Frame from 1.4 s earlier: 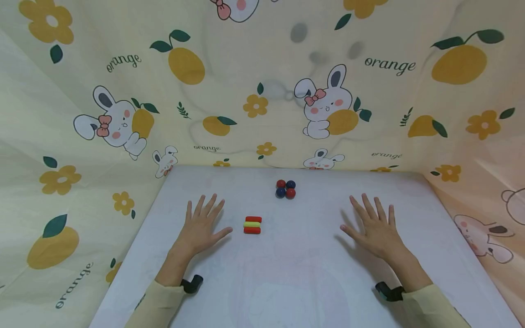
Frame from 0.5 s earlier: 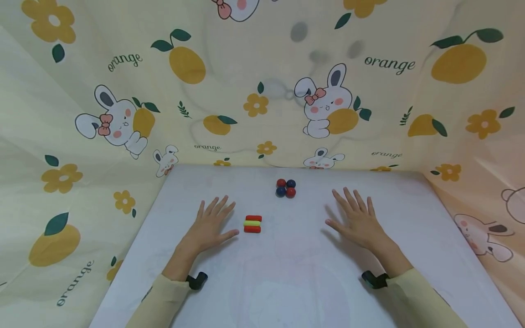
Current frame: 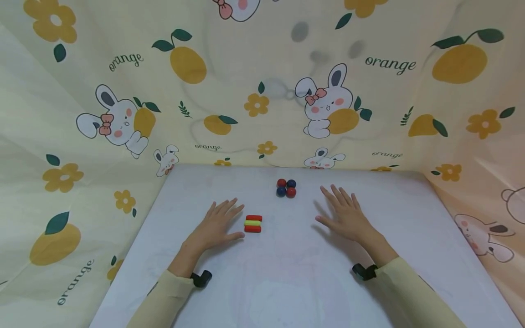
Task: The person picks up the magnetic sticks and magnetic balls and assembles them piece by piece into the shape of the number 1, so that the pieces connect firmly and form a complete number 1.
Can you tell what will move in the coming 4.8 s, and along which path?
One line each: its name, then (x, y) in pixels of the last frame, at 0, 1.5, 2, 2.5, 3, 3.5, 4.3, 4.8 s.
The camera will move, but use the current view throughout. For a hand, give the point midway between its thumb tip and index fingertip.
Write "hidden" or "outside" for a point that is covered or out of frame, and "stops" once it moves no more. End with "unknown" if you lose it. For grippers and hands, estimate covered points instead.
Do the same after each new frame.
red magnetic stick: (253, 230) (253, 230) (253, 230) (253, 230) (253, 231) (254, 233) (259, 233) (269, 233)
left hand: (249, 220) (258, 229) (257, 231) (257, 232) (258, 233) (259, 235) (265, 235) (273, 234)
right hand: (324, 203) (305, 195) (301, 193) (298, 193) (296, 193) (297, 194) (299, 195) (301, 195)

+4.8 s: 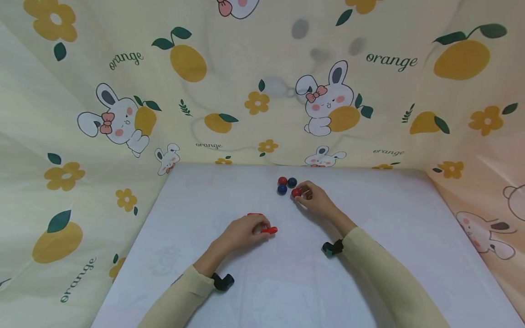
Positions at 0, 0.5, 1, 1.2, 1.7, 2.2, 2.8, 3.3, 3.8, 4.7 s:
red magnetic stick: (270, 231) (278, 227) (285, 226) (289, 224) (294, 223) (296, 221) (297, 218) (297, 216) stops
left hand: (274, 232) (283, 231) (290, 228) (293, 226) (299, 223) (301, 221) (302, 217) stops

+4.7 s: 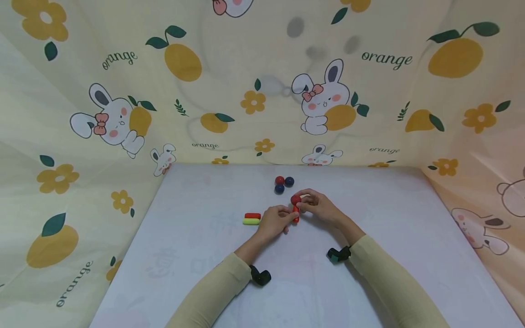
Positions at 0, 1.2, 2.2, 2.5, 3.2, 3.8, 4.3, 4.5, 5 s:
blue magnetic ball: (279, 189) (279, 189) (280, 188) (279, 188) (279, 188) (279, 190) (281, 193) (283, 196) (285, 204)
left hand: (300, 213) (290, 202) (284, 189) (285, 188) (285, 189) (285, 190) (287, 193) (288, 196) (290, 204)

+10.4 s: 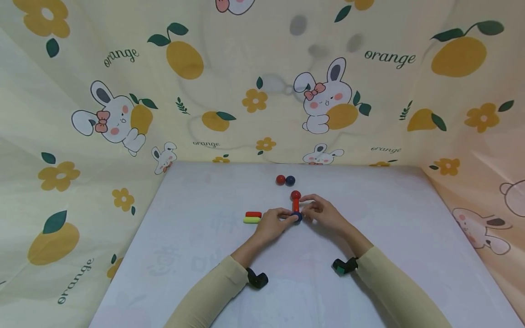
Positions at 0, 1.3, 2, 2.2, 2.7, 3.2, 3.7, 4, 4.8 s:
left hand: (300, 215) (299, 216) (282, 212) (274, 211) (260, 210) (257, 210) (259, 213) stops
right hand: (307, 205) (302, 217) stops

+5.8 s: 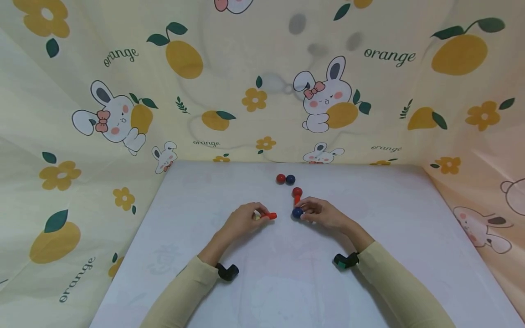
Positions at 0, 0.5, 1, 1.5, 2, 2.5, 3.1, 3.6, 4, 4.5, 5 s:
red magnetic stick: (270, 216) (277, 220) (283, 226) (287, 227) (292, 230) (295, 228) stops
left hand: (274, 217) (281, 222) (287, 229) (291, 228) (297, 229) (299, 228) (301, 227) (301, 227) (301, 226) stops

